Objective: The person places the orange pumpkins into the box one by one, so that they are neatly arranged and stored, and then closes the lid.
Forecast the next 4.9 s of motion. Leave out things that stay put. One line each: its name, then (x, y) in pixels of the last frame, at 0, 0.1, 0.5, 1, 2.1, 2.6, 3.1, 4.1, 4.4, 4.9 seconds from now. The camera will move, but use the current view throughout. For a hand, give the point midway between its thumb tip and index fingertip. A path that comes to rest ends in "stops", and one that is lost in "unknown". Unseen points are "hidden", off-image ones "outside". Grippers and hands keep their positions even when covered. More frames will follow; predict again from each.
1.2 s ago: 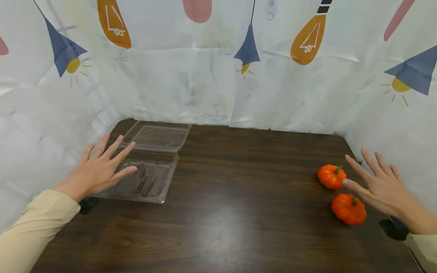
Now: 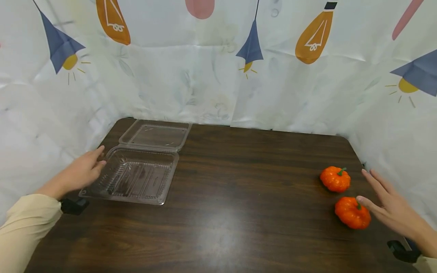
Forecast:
clear plastic clamshell box: (142, 162) (142, 162) (142, 162) (148, 163) (160, 163) (169, 165) (178, 168) (198, 171) (204, 172) (215, 174)
small orange pumpkin: (353, 213) (353, 213) (353, 213) (353, 213) (348, 213) (340, 204) (328, 197) (303, 181) (297, 179) (285, 172)
left hand: (93, 153) (92, 153) (90, 154) (93, 160) (111, 168) (119, 170) (129, 173) (150, 174) (158, 175) (170, 176)
right hand: (356, 184) (355, 186) (355, 193) (353, 205) (350, 207) (343, 199) (332, 192) (304, 177) (297, 174) (285, 168)

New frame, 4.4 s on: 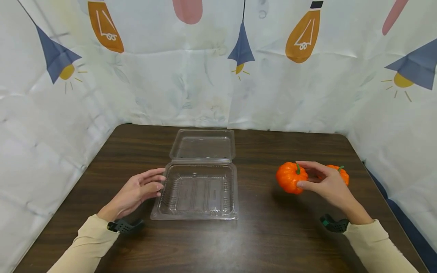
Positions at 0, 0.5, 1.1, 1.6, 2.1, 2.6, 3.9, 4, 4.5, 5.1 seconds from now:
clear plastic clamshell box: (200, 174) (211, 176) (223, 175) (231, 175) (235, 174) (237, 174) stops
small orange pumpkin: (292, 178) (279, 172) (257, 169) (243, 171) (234, 176) (227, 179) (223, 190) stops
left hand: (155, 179) (166, 179) (180, 178) (188, 177) (193, 176) stops
right hand: (293, 173) (280, 168) (256, 165) (241, 168) (231, 173) (223, 175) (216, 186) (216, 186) (216, 187) (225, 179)

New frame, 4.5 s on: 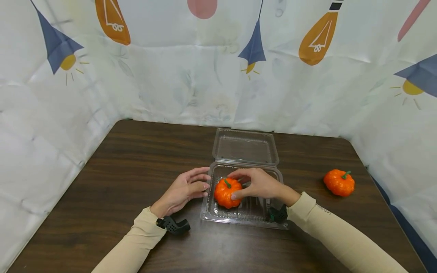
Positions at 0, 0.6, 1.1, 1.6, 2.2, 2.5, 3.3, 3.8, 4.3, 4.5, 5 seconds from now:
right hand: (223, 188) (232, 181) (254, 169) (284, 161) (316, 157) (329, 159) (349, 167) (350, 171) (345, 176) (343, 177) (341, 179)

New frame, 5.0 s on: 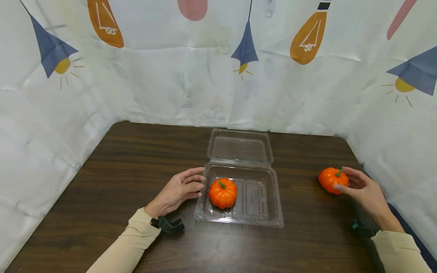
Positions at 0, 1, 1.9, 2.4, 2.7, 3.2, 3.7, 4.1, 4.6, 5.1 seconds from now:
small orange pumpkin: (333, 180) (334, 180) (325, 172) (316, 170) (308, 169) (294, 168) (280, 170) (270, 172) (259, 175) (251, 179)
right hand: (336, 177) (336, 177) (330, 170) (319, 168) (311, 168) (297, 167) (284, 167) (273, 170) (261, 173) (252, 178)

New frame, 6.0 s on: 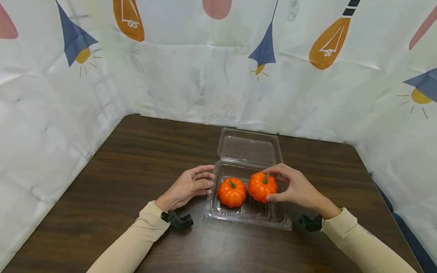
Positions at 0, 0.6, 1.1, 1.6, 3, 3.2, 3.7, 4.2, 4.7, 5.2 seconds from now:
small orange pumpkin: (262, 187) (261, 192) (260, 195) (259, 197) stops
right hand: (260, 187) (256, 191) (254, 195) (254, 193) (274, 172) (279, 166) (281, 157) (282, 150) (282, 149) (277, 151)

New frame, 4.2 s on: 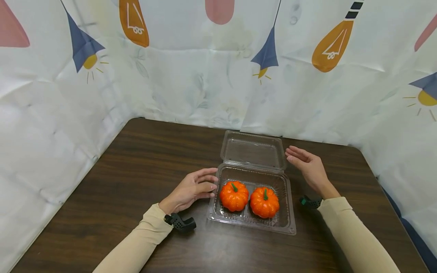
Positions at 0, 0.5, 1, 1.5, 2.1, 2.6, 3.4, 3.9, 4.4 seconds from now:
right hand: (285, 153) (285, 152) (280, 154) (277, 154) (277, 154) (279, 150) (279, 146) (281, 141) (282, 139)

